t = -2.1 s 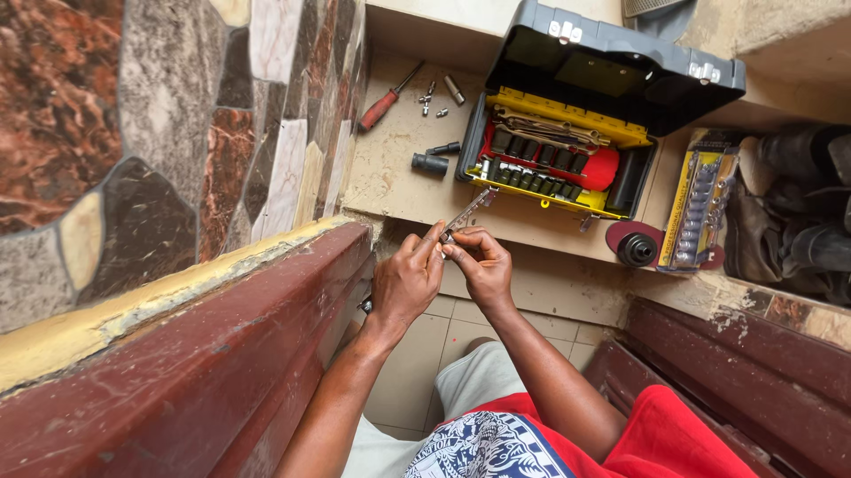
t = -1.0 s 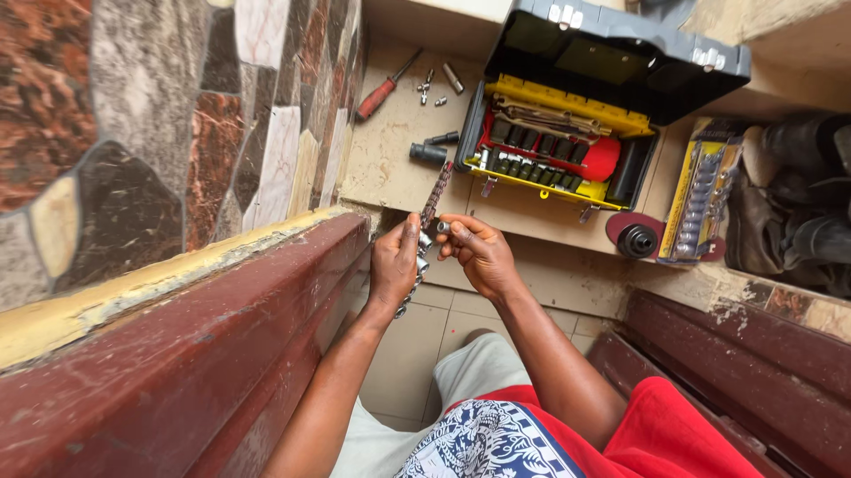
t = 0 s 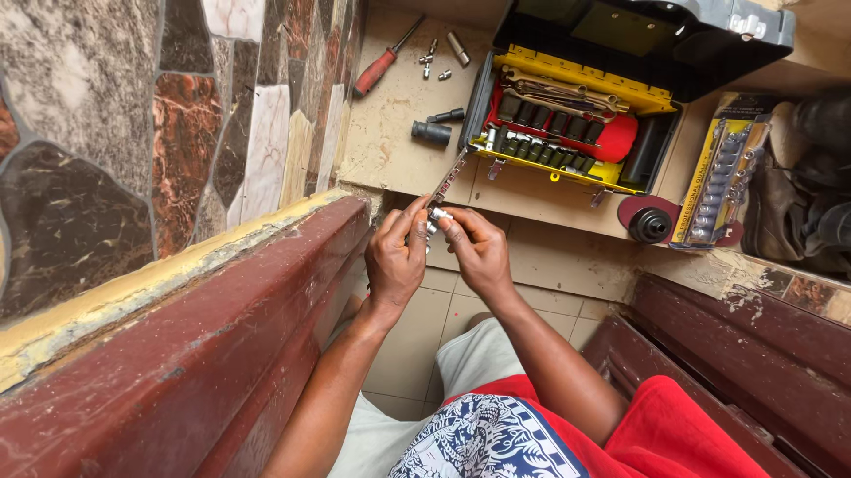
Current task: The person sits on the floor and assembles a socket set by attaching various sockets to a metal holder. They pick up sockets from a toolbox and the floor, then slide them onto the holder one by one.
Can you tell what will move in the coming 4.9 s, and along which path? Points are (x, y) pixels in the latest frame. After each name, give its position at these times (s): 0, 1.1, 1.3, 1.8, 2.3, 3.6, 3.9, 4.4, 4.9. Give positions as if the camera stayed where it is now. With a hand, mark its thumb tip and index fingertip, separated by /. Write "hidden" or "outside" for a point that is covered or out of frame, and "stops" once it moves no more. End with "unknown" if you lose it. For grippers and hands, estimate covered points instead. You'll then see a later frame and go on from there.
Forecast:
metal socket rail with chrome sockets: (427, 215) (430, 227) (429, 230) (431, 230) (431, 231) (637, 415) outside outside outside
small chrome socket: (440, 215) (447, 223) (450, 225) (449, 225) (444, 226) (679, 418) outside outside outside
left hand: (421, 215)/(426, 195) (439, 238)/(439, 198) (440, 238)/(442, 199) (443, 237)/(444, 201) (440, 236)/(441, 206) (640, 420)/(652, 357) outside outside outside
right hand: (444, 223)/(440, 213) (447, 231)/(443, 219) (452, 230)/(452, 221) (449, 230)/(445, 227) (449, 231)/(440, 234) (723, 451)/(675, 390) outside/(728, 457) outside outside

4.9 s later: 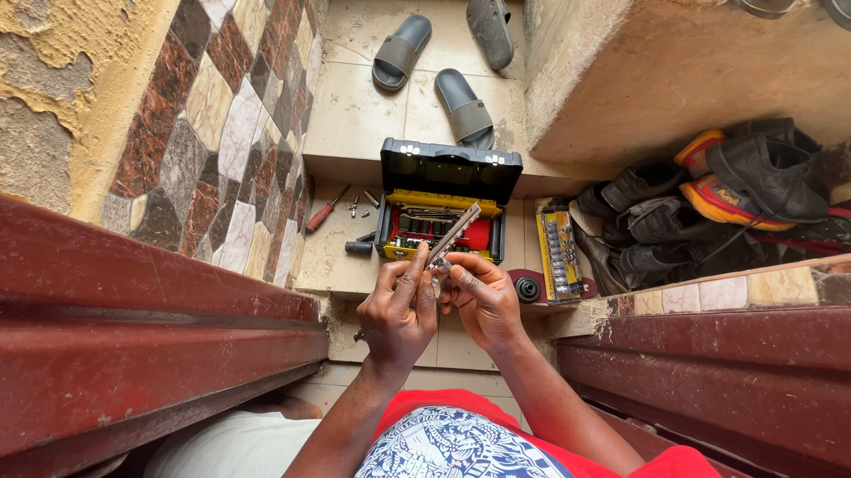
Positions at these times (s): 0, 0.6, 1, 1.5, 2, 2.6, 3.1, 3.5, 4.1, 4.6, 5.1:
metal socket rail with chrome sockets: (423, 271) (429, 276) (438, 272) (453, 274) (451, 275) (452, 272) (444, 261) (447, 251) (443, 272) (453, 286) (455, 288)
small chrome socket: (443, 266) (449, 271) (453, 273) (468, 274) (469, 273) (470, 266) (464, 253) (464, 248) (479, 265) (483, 271) (483, 272)
left hand: (429, 274)/(424, 244) (435, 280)/(434, 248) (446, 277)/(443, 244) (461, 283)/(462, 247) (464, 282)/(464, 247) (460, 285)/(459, 242) (454, 270)/(456, 232) (444, 249)/(457, 227) (430, 255)/(465, 251) (453, 264)/(471, 271) (454, 257)/(475, 276)
right hand: (461, 271)/(448, 259) (467, 279)/(458, 264) (465, 286)/(461, 267) (478, 286)/(474, 264) (482, 286)/(471, 264) (468, 277)/(471, 257) (463, 263)/(458, 245) (467, 259)/(456, 239) (498, 272)/(479, 255) (500, 278)/(480, 259) (502, 279)/(489, 260)

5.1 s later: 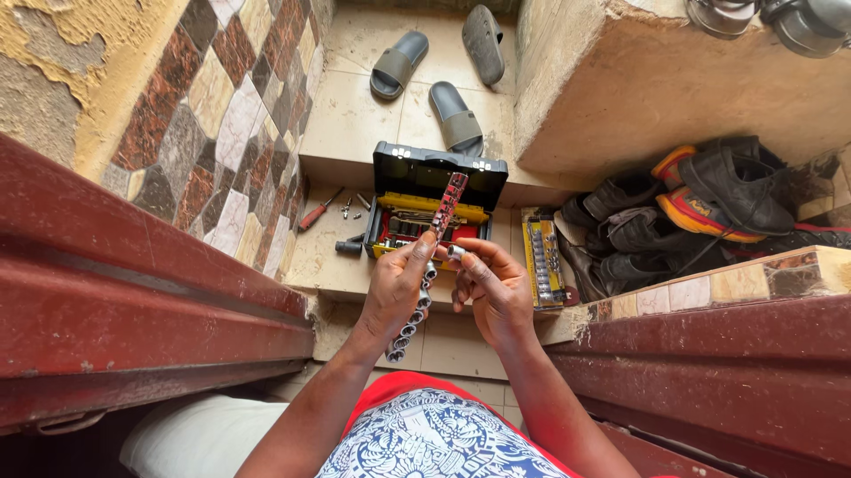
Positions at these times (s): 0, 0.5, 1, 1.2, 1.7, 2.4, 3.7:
metal socket rail with chrome sockets: (428, 264) (433, 261) (436, 259) (432, 264) (435, 267) (444, 277) (450, 270)
small chrome socket: (456, 252) (454, 251) (456, 258) (458, 263) (462, 268) (469, 276) (470, 270)
left hand: (427, 234)/(448, 256) (427, 244)/(441, 246) (451, 269)/(446, 231) (465, 295)/(446, 233) (466, 285)/(449, 233) (474, 295)/(459, 228) (467, 286)/(467, 227)
right hand: (473, 258)/(462, 241) (459, 267)/(462, 241) (469, 274)/(468, 254) (472, 278)/(475, 266) (477, 277)/(477, 263) (477, 292)/(471, 274) (469, 281)/(468, 270)

